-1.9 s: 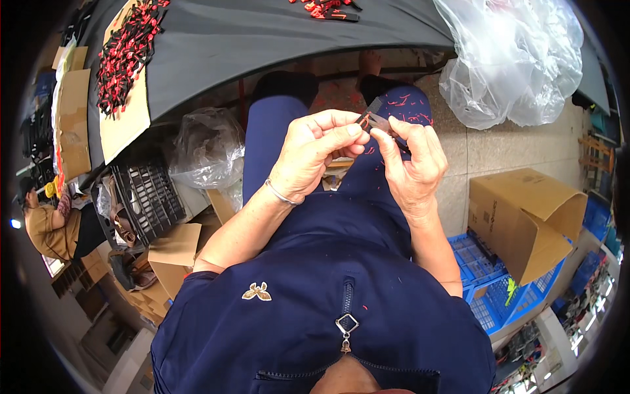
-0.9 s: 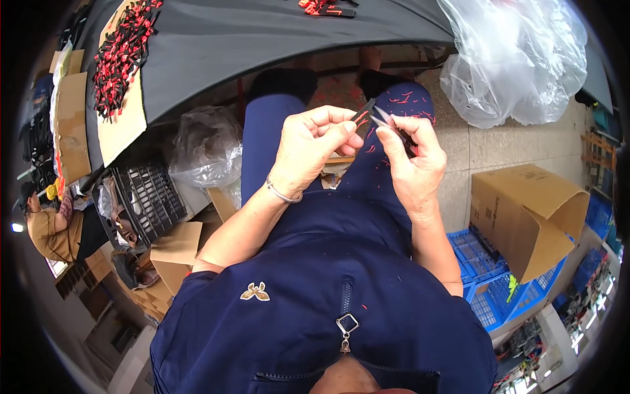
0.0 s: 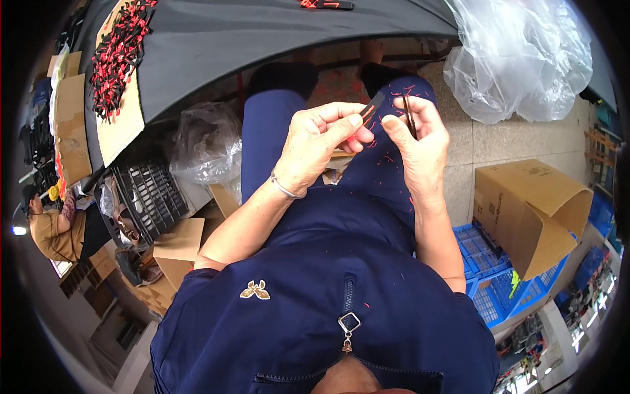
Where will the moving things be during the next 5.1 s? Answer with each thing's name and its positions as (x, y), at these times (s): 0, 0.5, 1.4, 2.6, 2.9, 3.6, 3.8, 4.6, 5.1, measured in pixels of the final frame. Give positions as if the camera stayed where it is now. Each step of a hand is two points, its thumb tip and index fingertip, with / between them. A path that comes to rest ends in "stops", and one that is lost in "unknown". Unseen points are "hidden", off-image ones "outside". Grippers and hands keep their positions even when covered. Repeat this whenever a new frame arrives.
black thread snips: (409, 118) (424, 104) (407, 97) (401, 112) (398, 124) (392, 124) (394, 125) (386, 129) (394, 128)
black and red zipper pull: (371, 107) (336, 89) hidden hidden hidden hidden hidden hidden hidden
black and red zipper pull: hidden hidden outside (369, 89) (357, 106) (360, 110) (362, 110) (377, 121) (365, 125)
left hand: (359, 118)/(368, 113) (316, 101)/(329, 90) outside (357, 101)/(363, 92) (345, 114)/(352, 107) (355, 120)/(359, 110) (355, 121)/(359, 110) (369, 129)/(368, 123) (361, 134)/(363, 127)
right hand: (385, 116)/(390, 110) (405, 101)/(411, 92) (391, 92)/(392, 88) (383, 112)/(404, 100) (376, 125)/(393, 118) (379, 124)/(397, 115) (381, 126)/(401, 115) (389, 133)/(386, 124) (381, 133)/(390, 124)

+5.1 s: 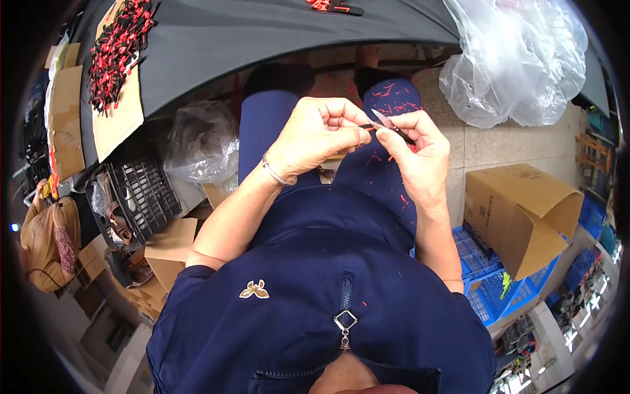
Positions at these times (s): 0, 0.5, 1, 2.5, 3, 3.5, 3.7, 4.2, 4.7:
black thread snips: (396, 129) (396, 125) (394, 123) (405, 130) (403, 108) (396, 101) (396, 100) (392, 94) (372, 107)
black and red zipper pull: (368, 126) (351, 127) (366, 134) (369, 124) (169, 39) hidden hidden hidden hidden
black and red zipper pull: outside outside outside outside outside outside outside (291, 21) (353, 81)
left hand: (364, 134)/(366, 128) (349, 134)/(351, 127) (360, 140)/(360, 138) (356, 131)/(360, 130) (167, 53)/(170, 48) outside outside (278, 33)/(282, 30) (330, 98)/(336, 91)
right hand: (384, 134)/(392, 125) (378, 126)/(386, 122) (372, 123)/(377, 120) (378, 126)/(389, 116) (385, 100)/(385, 103) (380, 94)/(379, 97) (380, 92)/(380, 95) (369, 94)/(385, 72) (358, 107)/(376, 94)

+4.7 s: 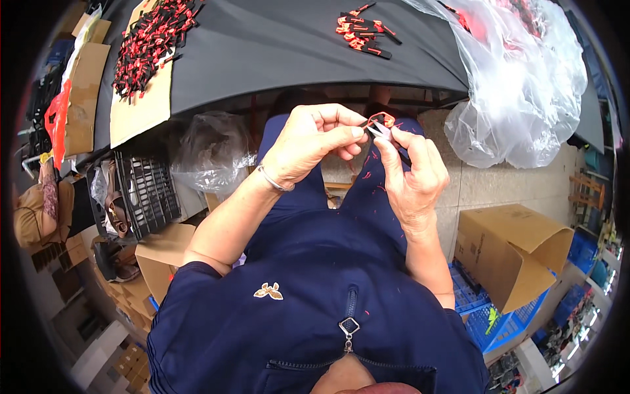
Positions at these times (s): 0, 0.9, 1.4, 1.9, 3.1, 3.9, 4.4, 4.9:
black thread snips: (393, 143) (394, 143) (409, 158) (404, 192) (407, 169) (402, 169) (412, 154) (415, 148)
black and red zipper pull: (378, 118) (382, 135) (391, 141) (384, 130) (385, 144) (386, 144) (385, 141) hidden
left hand: (359, 130)/(363, 125) (365, 139)/(368, 137) (377, 145)/(378, 143) (369, 133)/(373, 134) (372, 156)/(377, 155) (377, 157)/(380, 158) (374, 153)/(377, 150) (207, 26)/(227, 13)
right hand: (381, 141)/(398, 132) (387, 149)/(400, 144) (388, 154)/(404, 132) (373, 192)/(380, 180) (395, 167)/(408, 157) (391, 170)/(402, 163) (394, 141)/(396, 142) (402, 135)/(402, 139)

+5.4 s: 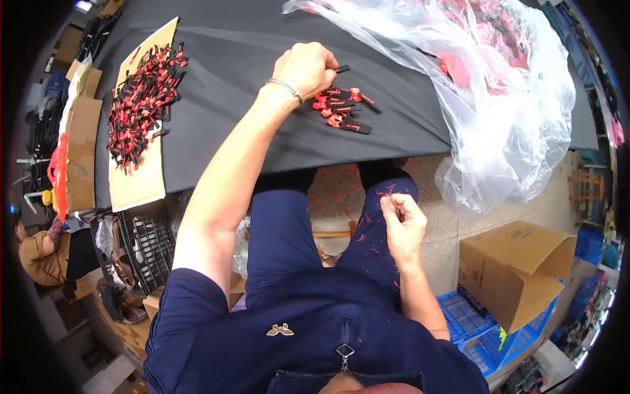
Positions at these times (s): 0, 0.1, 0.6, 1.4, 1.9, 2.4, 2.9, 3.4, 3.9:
black thread snips: (397, 209) (397, 209) (404, 213) (395, 257) (386, 241) (389, 246) (390, 252) (387, 250) (385, 248)
black and red zipper pull: (339, 70) (337, 67) (343, 145) (365, 248) (354, 255) (362, 238) (361, 242) stops
left hand: (332, 70)/(331, 65) (326, 67)/(328, 64) (335, 151)/(339, 144) (360, 257)/(362, 249) (356, 255)/(360, 249) (353, 249)/(356, 242) (358, 249)/(359, 243) (357, 252)/(361, 243) (361, 254)/(365, 243)
right hand: (383, 201)/(385, 201) (384, 201)/(386, 202) (390, 212)/(402, 191) (380, 257)/(392, 252) (371, 243)/(381, 228) (368, 250)/(385, 227) (379, 250)/(394, 244) stops

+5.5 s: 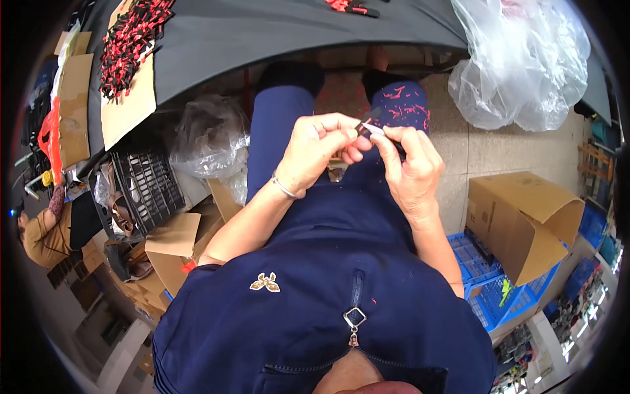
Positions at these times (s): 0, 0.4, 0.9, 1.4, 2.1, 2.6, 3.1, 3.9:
black thread snips: (388, 138) (409, 123) (405, 113) (421, 109) (426, 118) (424, 125) (419, 126) (412, 127)
black and red zipper pull: hidden outside outside outside (390, 96) (398, 103) (395, 110) (388, 114)
left hand: (351, 127)/(365, 124) (145, 44)/(136, 36) outside outside (379, 95)/(385, 95) (388, 105)/(393, 106) (386, 110)/(390, 113) (379, 114)/(385, 118)
right hand: (380, 137)/(391, 133) (396, 121)/(403, 114) (392, 112)/(399, 106) (407, 107)/(414, 101) (408, 114)/(431, 104) (411, 123)/(431, 116) unknown

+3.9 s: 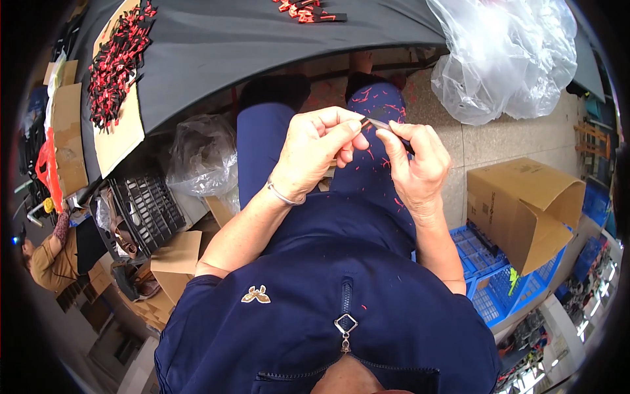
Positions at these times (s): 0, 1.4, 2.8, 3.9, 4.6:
black thread snips: (393, 132) (391, 134) (381, 135) (387, 136) (390, 110)
black and red zipper pull: (365, 121) (354, 118) (360, 131) (360, 125) (319, 99)
left hand: (356, 123)/(364, 125) (341, 128)/(348, 126) (350, 130)/(358, 135) (351, 127)/(362, 126) (305, 106)/(311, 106)
right hand: (381, 134)/(397, 125) (373, 137)/(388, 126) (374, 141)/(386, 132) (377, 139)/(390, 131) (377, 111)/(385, 106)

